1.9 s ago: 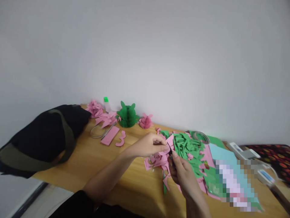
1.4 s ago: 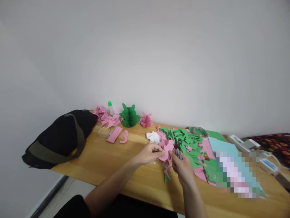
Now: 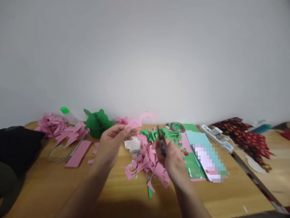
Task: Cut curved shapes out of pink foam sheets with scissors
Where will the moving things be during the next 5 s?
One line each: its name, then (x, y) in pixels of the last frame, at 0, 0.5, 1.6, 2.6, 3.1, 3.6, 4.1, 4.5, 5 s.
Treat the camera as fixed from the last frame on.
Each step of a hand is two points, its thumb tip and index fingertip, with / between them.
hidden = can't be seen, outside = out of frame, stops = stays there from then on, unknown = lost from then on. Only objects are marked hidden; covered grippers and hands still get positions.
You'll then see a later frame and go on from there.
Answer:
small black scissors: (162, 144) (147, 143) (148, 142) (148, 141) (147, 143) (148, 145) (154, 147) (162, 158) (158, 155)
curved pink foam cutout: (140, 121) (145, 127) (146, 128) (146, 130) (145, 132) (144, 135) (153, 136) (149, 134) (151, 138)
left hand: (132, 127)/(131, 131) (136, 135)/(135, 139) (138, 135)/(137, 141) (138, 136)/(137, 141) (136, 135)/(135, 141) (136, 136)/(135, 141) (148, 136)/(149, 139) (146, 134)/(146, 136) (148, 137)/(147, 141)
right hand: (167, 135)/(156, 149) (149, 139)/(145, 154) (150, 139)/(149, 157) (149, 140)/(151, 159) (149, 141)/(153, 161) (150, 144)/(153, 162) (154, 145)/(154, 164) (163, 154)/(161, 173) (160, 150)/(158, 168)

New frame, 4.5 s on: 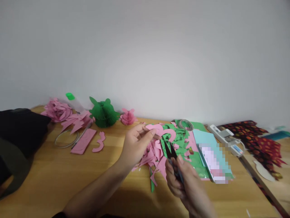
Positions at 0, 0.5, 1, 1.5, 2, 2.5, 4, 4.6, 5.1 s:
small black scissors: (173, 157) (169, 155) (167, 149) (166, 147) (165, 147) (165, 150) (164, 153) stops
curved pink foam cutout: (160, 131) (162, 135) (162, 136) (162, 134) (163, 134) (161, 137) (159, 139) stops
left hand: (157, 130)/(157, 132) (158, 134)/(157, 138) (159, 138)/(159, 140) (158, 136)/(159, 137) (157, 137)/(159, 139) (158, 138)/(159, 139) (157, 141)/(160, 143) (158, 142)/(154, 150) (157, 141)/(155, 149)
right hand: (175, 155)/(170, 173) (172, 149)/(167, 168) (171, 147)/(167, 167) (171, 145)/(165, 166) (171, 145)/(166, 166) (169, 150)/(168, 172) (167, 152)/(170, 175) stops

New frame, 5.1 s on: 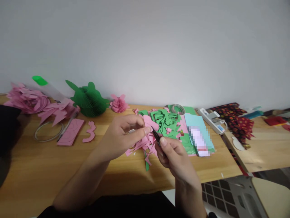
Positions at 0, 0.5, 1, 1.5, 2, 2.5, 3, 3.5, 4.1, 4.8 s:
curved pink foam cutout: (151, 124) (150, 125) (150, 126) (150, 129) (150, 129) (148, 133) (147, 135) (147, 137) (147, 139) (146, 141)
left hand: (151, 127)/(148, 135) (149, 131)/(142, 141) (150, 130)/(143, 141) (150, 133)/(143, 142) (147, 130)/(141, 142) (148, 134)/(139, 145) (146, 135)/(136, 147) (145, 136)/(141, 146) (145, 137)/(142, 147) (145, 135)/(138, 145)
right hand: (160, 138)/(164, 157) (158, 138)/(164, 158) (158, 137)/(164, 157) (157, 139)/(164, 159) (157, 139)/(164, 159) (157, 141)/(165, 160) (156, 142)/(165, 162) (155, 143)/(164, 161) (156, 143)/(164, 162) (155, 139)/(163, 158)

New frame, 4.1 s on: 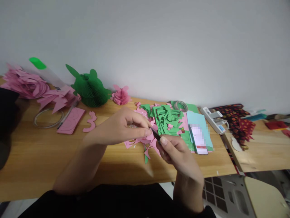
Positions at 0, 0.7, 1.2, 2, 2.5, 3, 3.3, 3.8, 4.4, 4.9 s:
small black scissors: (157, 137) (156, 135) (171, 130) (163, 125) (101, 120) (105, 119) (102, 118) (112, 125) (133, 130) (135, 133)
curved pink foam cutout: (150, 133) (150, 136) (158, 134) (149, 129) (91, 123) stops
pink foam rectangle with traced curves: (72, 121) (72, 121) (72, 121) (72, 121) (72, 121) (72, 121) (72, 118) (67, 119) (70, 118) (124, 129)
left hand: (148, 132)/(145, 141) (149, 130)/(141, 139) (160, 126)/(157, 131) (148, 131)/(146, 133) (82, 130)/(86, 128) (86, 130)/(91, 128) (74, 122)/(72, 120) (66, 124)/(74, 118) (74, 117)/(72, 117) (125, 140)/(123, 129)
right hand: (160, 138)/(166, 158) (159, 134)/(166, 154) (165, 129)/(163, 136) (151, 131)/(155, 136) (95, 125)/(96, 128) (97, 122)/(97, 125) (97, 122)/(95, 122) (108, 130)/(103, 129) (125, 133)/(125, 136) (126, 134)/(126, 141)

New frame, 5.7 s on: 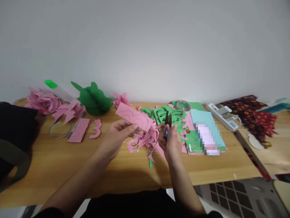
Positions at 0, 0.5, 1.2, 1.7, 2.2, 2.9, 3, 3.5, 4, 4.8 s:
small black scissors: (168, 126) (150, 131) (153, 129) (154, 128) (155, 128) (155, 128) (155, 128) (161, 127) (160, 128) (159, 134)
pink foam rectangle with traced curves: (135, 117) (132, 110) (132, 114) (133, 115) (134, 113) (133, 113) (134, 114) (136, 117) (136, 116) (133, 120)
left hand: (140, 126)/(138, 131) (146, 115)/(140, 119) (149, 118)/(148, 122) (150, 118)/(148, 122) (150, 119)/(146, 122) (147, 119)/(144, 124) (147, 120)/(146, 126) (151, 125)/(146, 139) (151, 125)/(148, 133) (149, 126)/(134, 142)
right hand: (171, 120)/(157, 127) (154, 129)/(148, 140) (158, 124)/(148, 138) (159, 125)/(150, 140) (159, 126)/(154, 142) (157, 126)/(153, 143) (158, 127)/(154, 144) (163, 125)/(157, 142) (163, 126)/(156, 143) (162, 133)/(157, 149)

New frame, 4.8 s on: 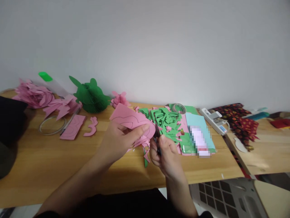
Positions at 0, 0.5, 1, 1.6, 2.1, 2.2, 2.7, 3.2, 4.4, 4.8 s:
small black scissors: (157, 135) (158, 136) (158, 136) (157, 139) (156, 140) (156, 140) (155, 141) (156, 139) (153, 142) (157, 141)
pink foam rectangle with traced curves: (133, 121) (134, 120) (134, 120) (134, 121) (136, 123) (136, 124) (136, 125) (141, 123) (142, 129) (148, 125)
left hand: (149, 127)/(134, 142) (148, 127)/(145, 138) unknown
right hand: (161, 134)/(155, 150) (162, 135)/(156, 151) (161, 135)/(156, 152) (160, 137)/(158, 155) (159, 138)/(160, 157) (158, 139)/(159, 157) (157, 140)/(158, 158) (159, 138)/(159, 155) (157, 143)/(162, 162) (160, 139)/(160, 156)

